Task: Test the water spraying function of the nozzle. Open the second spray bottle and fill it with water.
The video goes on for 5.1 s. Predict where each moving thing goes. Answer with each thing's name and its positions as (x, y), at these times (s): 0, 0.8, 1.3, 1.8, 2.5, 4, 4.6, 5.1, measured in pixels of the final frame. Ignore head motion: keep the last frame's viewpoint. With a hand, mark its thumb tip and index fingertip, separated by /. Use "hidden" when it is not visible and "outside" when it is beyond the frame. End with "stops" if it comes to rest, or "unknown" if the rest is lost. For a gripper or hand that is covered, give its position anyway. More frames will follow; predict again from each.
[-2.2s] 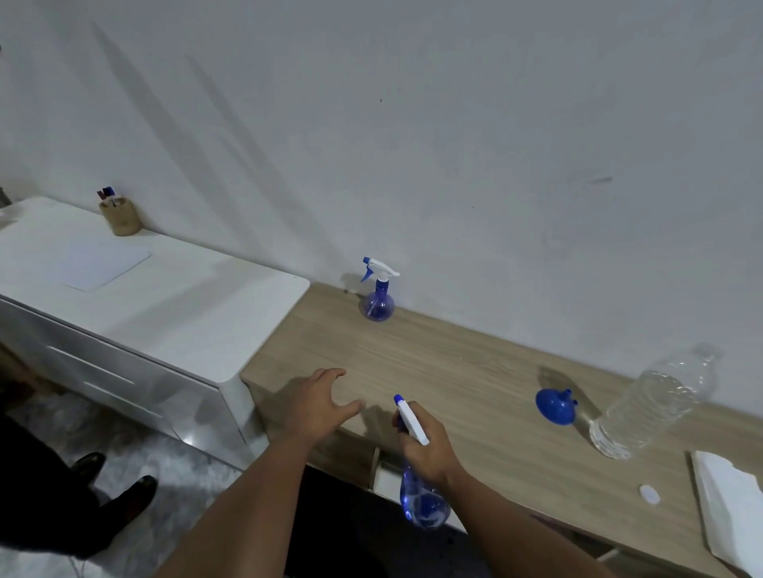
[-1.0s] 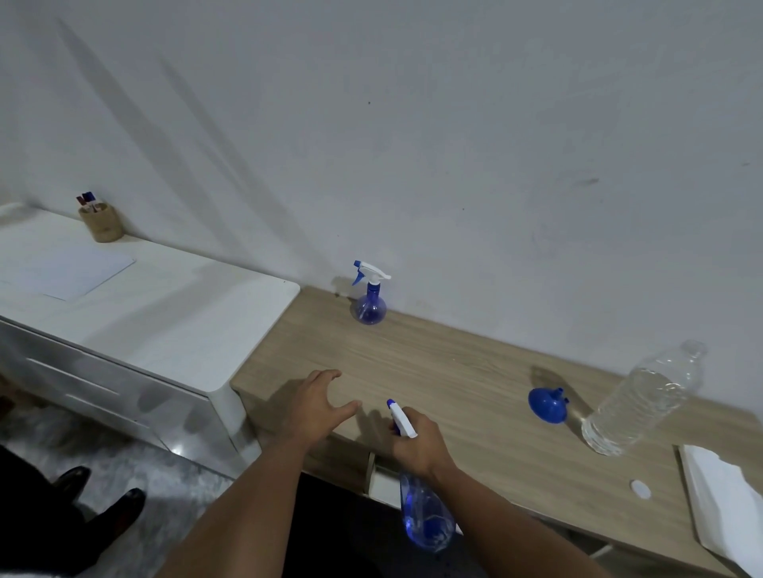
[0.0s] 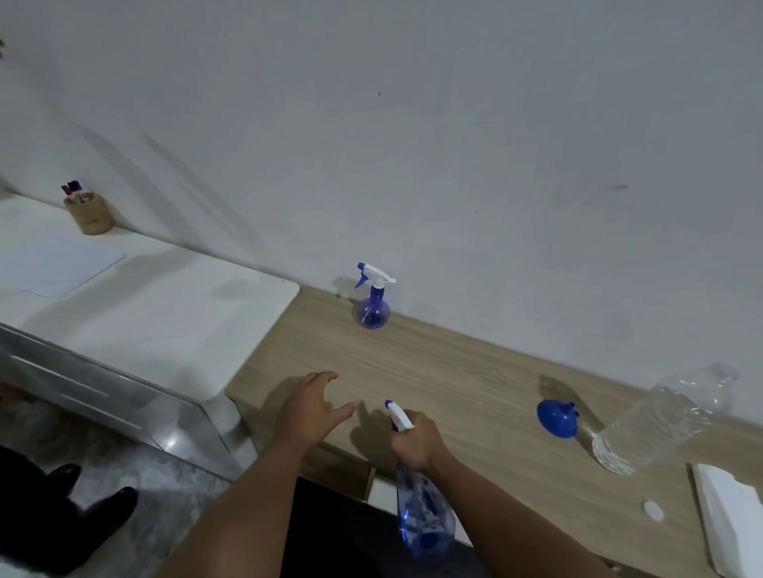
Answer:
tall light-blue spray bottle: (421, 501) (431, 359) (440, 303) (427, 314) stops
small round dark-blue spray bottle: (373, 312) (373, 312) (373, 312) (373, 312) (373, 310) (553, 483) (558, 482) (546, 482)
white and blue trigger nozzle with dip tube: (377, 274) (377, 274) (377, 274) (377, 274) (374, 272) (589, 456) stops
left hand: (359, 403)/(336, 374) (425, 382)/(409, 347) (447, 322)/(431, 302) (427, 326)/(415, 314) (374, 315)/(366, 304) (560, 485)/(558, 476) (587, 503)/(574, 477) (563, 501)/(555, 484)
right hand: (398, 439)/(400, 442) (414, 312)/(406, 306) (424, 270)/(436, 259) (420, 297)/(432, 292) (388, 311)/(385, 306) (569, 468)/(583, 464) (581, 475)/(578, 459) (583, 479)/(573, 459)

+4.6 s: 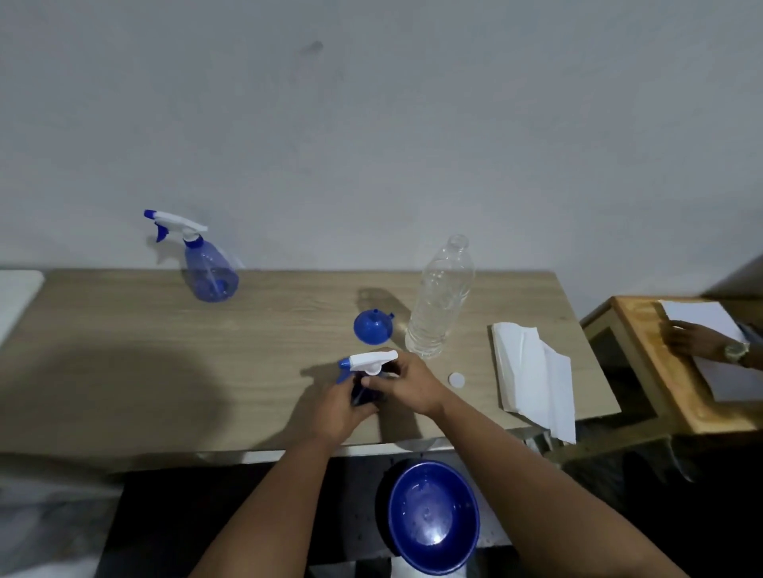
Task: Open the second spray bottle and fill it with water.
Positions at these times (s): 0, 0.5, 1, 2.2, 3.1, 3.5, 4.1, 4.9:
small round dark-blue spray bottle: (366, 391) (364, 392) (362, 391) (346, 392) (351, 390) (349, 388) (356, 394) (354, 395)
white and blue trigger nozzle with dip tube: (370, 362) (369, 365) (367, 358) (395, 383) stops
blue plastic funnel: (373, 325) (373, 325) (373, 325) (373, 325) (357, 338) (347, 317) (350, 351) (354, 357)
left hand: (376, 406)/(368, 385) (364, 410)/(359, 395) (365, 408)/(358, 396) (361, 414)/(345, 375) (356, 407)/(341, 366) (359, 411)/(344, 374) (374, 409)/(353, 394) (372, 424)/(346, 381)
right hand: (366, 383)/(365, 368) (372, 385)/(362, 369) (362, 381)/(363, 366) (397, 394)/(415, 376) (371, 342)/(367, 314) (333, 329)/(350, 299) (350, 384)/(377, 362) (351, 365)/(376, 316)

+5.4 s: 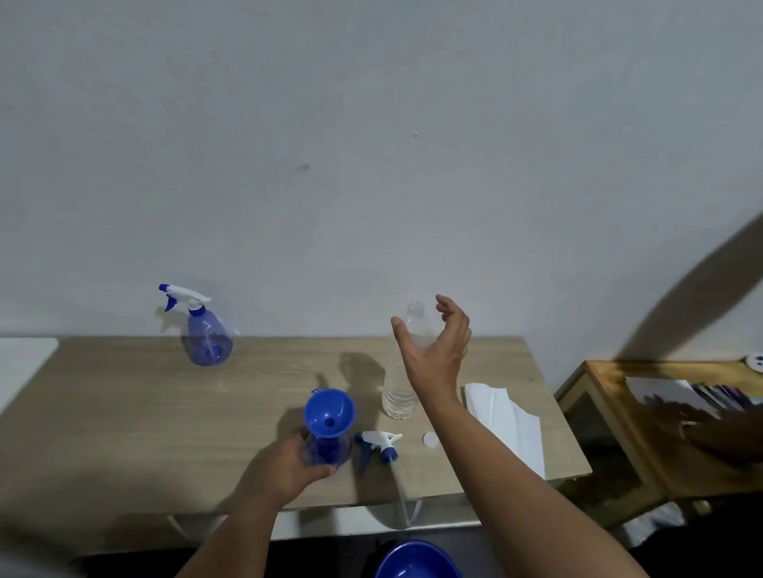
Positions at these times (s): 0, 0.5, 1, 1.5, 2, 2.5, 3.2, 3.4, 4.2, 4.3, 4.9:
large clear plastic water bottle: (405, 361) (405, 360) (411, 364) (428, 366) (410, 434) (420, 483) (429, 495) (432, 496) (433, 490) stops
left hand: (337, 475)/(324, 442) (342, 459)/(328, 444) (349, 455)/(325, 413) (345, 461)/(311, 387) (345, 447)/(318, 386) (341, 440)/(319, 388) (344, 438)/(317, 381) stops
right hand: (395, 322)/(435, 300) (379, 349)/(419, 319) (393, 364)/(421, 343) (408, 358)/(438, 326) (385, 426)/(394, 376) (384, 471)/(388, 422) (385, 482)/(387, 428) (386, 480)/(388, 429) (386, 473)/(390, 426) (387, 475)/(390, 430) (387, 471)/(394, 421)

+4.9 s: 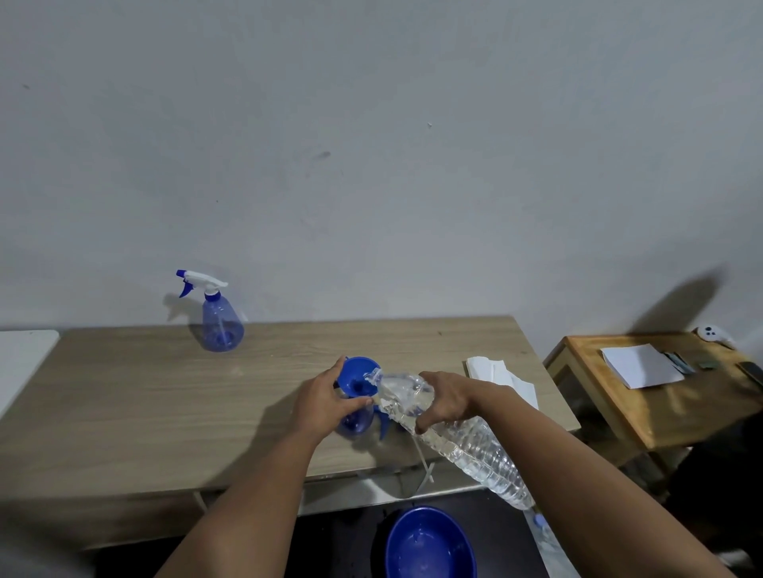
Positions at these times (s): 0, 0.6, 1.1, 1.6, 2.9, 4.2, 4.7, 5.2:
small round dark-blue spray bottle: (355, 421) (355, 420) (354, 421) (354, 418) (357, 414) (356, 410) (343, 410) (337, 411)
blue plastic funnel: (358, 377) (358, 377) (358, 377) (358, 377) (358, 377) (363, 355) (364, 360) (363, 368)
large clear plastic water bottle: (458, 441) (459, 444) (459, 444) (452, 392) (422, 339) (421, 332) stops
left hand: (376, 402)/(343, 356) (375, 402)/(344, 357) (378, 402)/(344, 357) (377, 403)/(344, 357) (369, 410)/(334, 359) (358, 415)/(357, 402) (345, 415)/(343, 404) (341, 417)/(336, 404)
right hand: (420, 428)/(418, 387) (422, 431)/(417, 394) (421, 428)/(422, 384) (428, 386)/(439, 344) (405, 368)/(433, 341) (347, 368)/(370, 351) (353, 377)/(378, 361) (367, 380)/(383, 366)

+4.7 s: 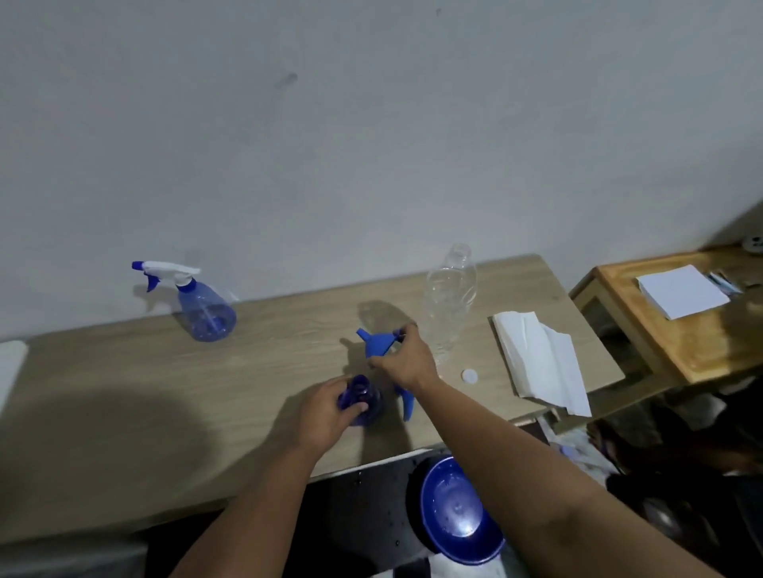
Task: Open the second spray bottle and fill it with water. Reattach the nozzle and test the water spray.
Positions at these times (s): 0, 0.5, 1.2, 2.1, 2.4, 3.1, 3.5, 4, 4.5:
white and blue trigger nozzle with dip tube: (407, 402) (407, 402) (408, 380) (358, 373) (357, 374) (360, 373) (357, 376) stops
right hand: (369, 362)/(395, 337) (385, 361)/(402, 340) (416, 390)/(430, 392) (367, 391)/(358, 372) (365, 391)/(357, 369) (364, 391)/(360, 373) (365, 393)/(360, 374) (362, 392)/(355, 372) (359, 386)/(354, 373)

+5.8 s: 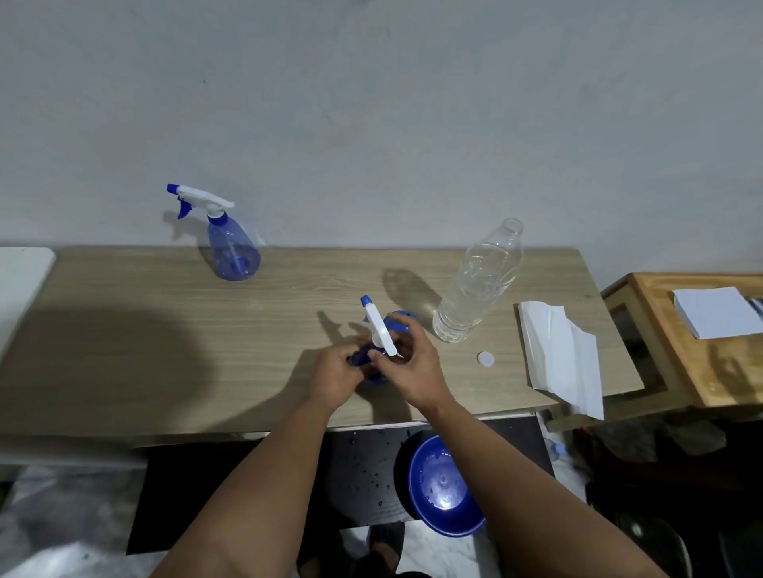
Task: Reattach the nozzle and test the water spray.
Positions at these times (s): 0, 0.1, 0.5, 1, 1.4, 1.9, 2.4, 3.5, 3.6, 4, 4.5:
small round dark-blue spray bottle: (371, 366) (372, 366) (374, 369) (374, 367) (370, 365) (376, 461) (309, 484) (303, 486) (295, 491) (282, 487) (266, 471)
white and blue trigger nozzle with dip tube: (379, 327) (380, 326) (387, 329) (387, 329) (388, 328) (357, 384) (237, 408) (236, 407) (231, 408) (219, 404) (209, 389)
left hand: (379, 371)/(376, 353) (380, 372)/(375, 351) (376, 374)/(376, 351) (376, 371)/(375, 347) (372, 369)/(372, 353) (304, 445)/(284, 430) (172, 449)/(137, 437) (148, 448)/(120, 434) (143, 446)/(112, 433) (130, 442)/(103, 428) (115, 422)/(93, 408)
right hand: (376, 356)/(387, 328) (381, 356)/(383, 338) (371, 352)/(387, 341) (379, 352)/(379, 347) (370, 348)/(385, 337) (354, 405)/(346, 408) (210, 452)/(224, 426) (219, 428)/(235, 434) (218, 428)/(243, 438) (207, 422)/(236, 432) (193, 407)/(218, 417)

